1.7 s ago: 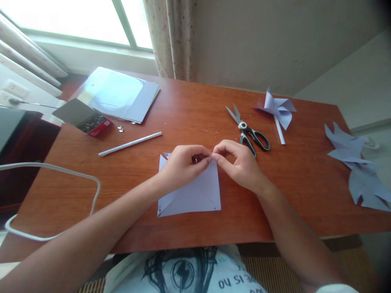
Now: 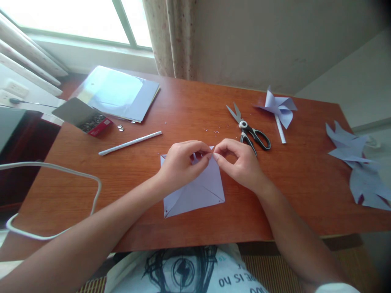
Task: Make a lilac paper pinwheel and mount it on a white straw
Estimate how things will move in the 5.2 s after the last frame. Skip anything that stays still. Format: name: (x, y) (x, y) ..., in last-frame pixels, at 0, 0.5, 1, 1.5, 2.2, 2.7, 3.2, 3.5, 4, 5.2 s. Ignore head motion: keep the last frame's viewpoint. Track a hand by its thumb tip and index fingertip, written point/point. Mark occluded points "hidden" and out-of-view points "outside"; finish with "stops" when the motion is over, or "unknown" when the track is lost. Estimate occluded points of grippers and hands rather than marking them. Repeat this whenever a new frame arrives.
lilac paper square with diagonal slits: (192, 180) (194, 181) (193, 178) (194, 178) (192, 178) (198, 179) (200, 178) (205, 180) (197, 177) (196, 176)
right hand: (215, 156)/(217, 159) (216, 157)/(216, 163) (218, 147)/(218, 152) (214, 152)/(215, 155) (212, 153)/(216, 156) (214, 149)/(215, 153) (212, 152)/(214, 154) (211, 152)/(215, 154) (211, 152)/(213, 153) (210, 155)/(214, 155)

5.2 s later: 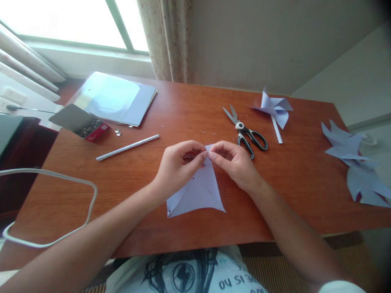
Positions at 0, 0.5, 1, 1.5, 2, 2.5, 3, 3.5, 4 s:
lilac paper square with diagonal slits: (194, 179) (196, 180) (197, 181) (196, 176) (194, 174) (192, 168) (193, 167) (192, 169) (190, 170)
black-handled scissors: (244, 130) (244, 130) (244, 130) (243, 131) (236, 128) (220, 146) stops
left hand: (210, 156)/(207, 158) (210, 156)/(209, 158) (210, 157)/(208, 160) (204, 151)/(203, 153) (203, 147)/(200, 150) (200, 143)/(200, 144) (198, 146)/(202, 147) stops
right hand: (206, 157)/(211, 157) (209, 153)/(213, 156) (209, 154)/(213, 157) (243, 139)/(243, 130) (239, 142)/(242, 125) (215, 168)/(216, 139) (216, 164)/(218, 136) (217, 165)/(217, 137) (217, 164)/(217, 139)

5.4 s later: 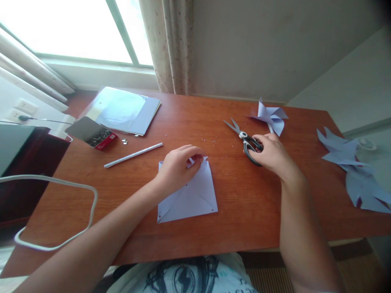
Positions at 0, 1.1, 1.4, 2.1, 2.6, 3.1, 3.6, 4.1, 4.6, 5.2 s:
lilac paper square with diagonal slits: (187, 186) (186, 187) (186, 186) (187, 181) (184, 180) (186, 180) (189, 184) (195, 180) (207, 182) (211, 182)
left hand: (200, 160)/(205, 160) (200, 163)/(205, 161) (199, 164)/(206, 161) (201, 161)/(207, 162) (206, 162)/(208, 163) (209, 165)/(208, 167) (210, 163)/(207, 168) (199, 151)/(198, 148) (201, 160)/(195, 163) (205, 163)/(198, 165)
right hand: (246, 149)/(249, 140) (210, 168)/(213, 168) (212, 163)/(213, 166) (212, 165)/(211, 167) (212, 166)/(212, 168) (210, 165)/(210, 168) (210, 166)/(212, 168) (214, 159)/(215, 162) (221, 152)/(224, 153) (217, 154)/(220, 154)

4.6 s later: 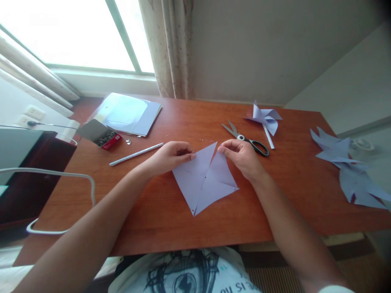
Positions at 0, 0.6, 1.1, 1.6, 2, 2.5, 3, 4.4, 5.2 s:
lilac paper square with diagonal slits: (205, 177) (208, 178) (216, 159) (206, 162) (205, 163) (202, 171) stops
silver thumbtack: (129, 143) (129, 143) (129, 143) (129, 143) (129, 143) (129, 143) (129, 143) (127, 142) (202, 160)
left hand: (198, 157)/(193, 161) (201, 159)/(196, 162) (192, 140)/(191, 146) (188, 135)/(185, 144) (189, 137)/(185, 146) (151, 126)/(151, 125) (130, 141)/(124, 142) (126, 141)/(122, 143) (203, 163)/(199, 162)
right hand: (217, 149)/(220, 151) (213, 151)/(216, 151) (231, 135)/(233, 139) (225, 141)/(225, 146) (225, 140)/(226, 144) (218, 149)/(216, 143) (225, 147)/(220, 141) (236, 140)/(231, 135) (205, 160)/(200, 164)

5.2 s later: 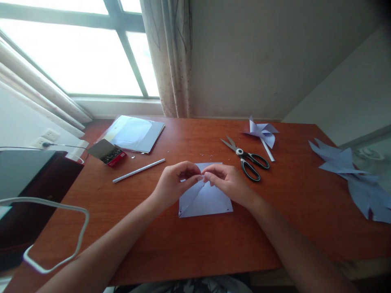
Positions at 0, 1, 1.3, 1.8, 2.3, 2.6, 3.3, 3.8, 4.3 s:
silver thumbtack: (203, 175) (204, 176) (205, 181) (200, 176) (201, 181) (202, 183) stops
left hand: (204, 177)/(200, 177) (200, 180)/(202, 180) (203, 183)/(204, 185) (202, 179)/(198, 179) (202, 182)/(200, 182) (202, 185)/(202, 187) stops
right hand: (206, 175)/(201, 178) (205, 177)/(202, 179) (203, 179)/(206, 183) (226, 165)/(226, 168) (226, 167)/(226, 168) (224, 169)/(224, 169) stops

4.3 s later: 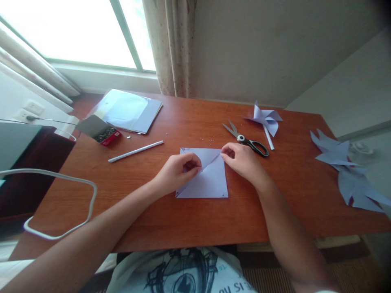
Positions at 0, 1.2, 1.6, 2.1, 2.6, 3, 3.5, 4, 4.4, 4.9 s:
lilac paper square with diagonal slits: (202, 171) (201, 171) (201, 171) (201, 171) (202, 169) (203, 168) (202, 168) (203, 167) (203, 163) (202, 159)
silver thumbtack: (200, 168) (201, 167) (201, 167) (200, 168) (200, 167) (200, 167) (200, 167) (200, 167) (199, 164) (198, 161)
left hand: (200, 170)/(201, 171) (199, 169)/(200, 170) (199, 170)/(200, 170) (198, 169)/(200, 171) (199, 169)/(200, 170) (200, 169)/(200, 170) (199, 169)/(200, 170) (200, 169)/(200, 170) (200, 165)/(198, 165) (199, 163)/(196, 162)
right hand: (223, 155)/(222, 156) (214, 154)/(213, 150) (216, 153)/(218, 153) (217, 158)/(216, 158) (220, 154)/(217, 154) (219, 154)/(217, 154) (219, 153)/(215, 153) (220, 152)/(216, 151) (220, 147)/(217, 146) (222, 144)/(221, 144)

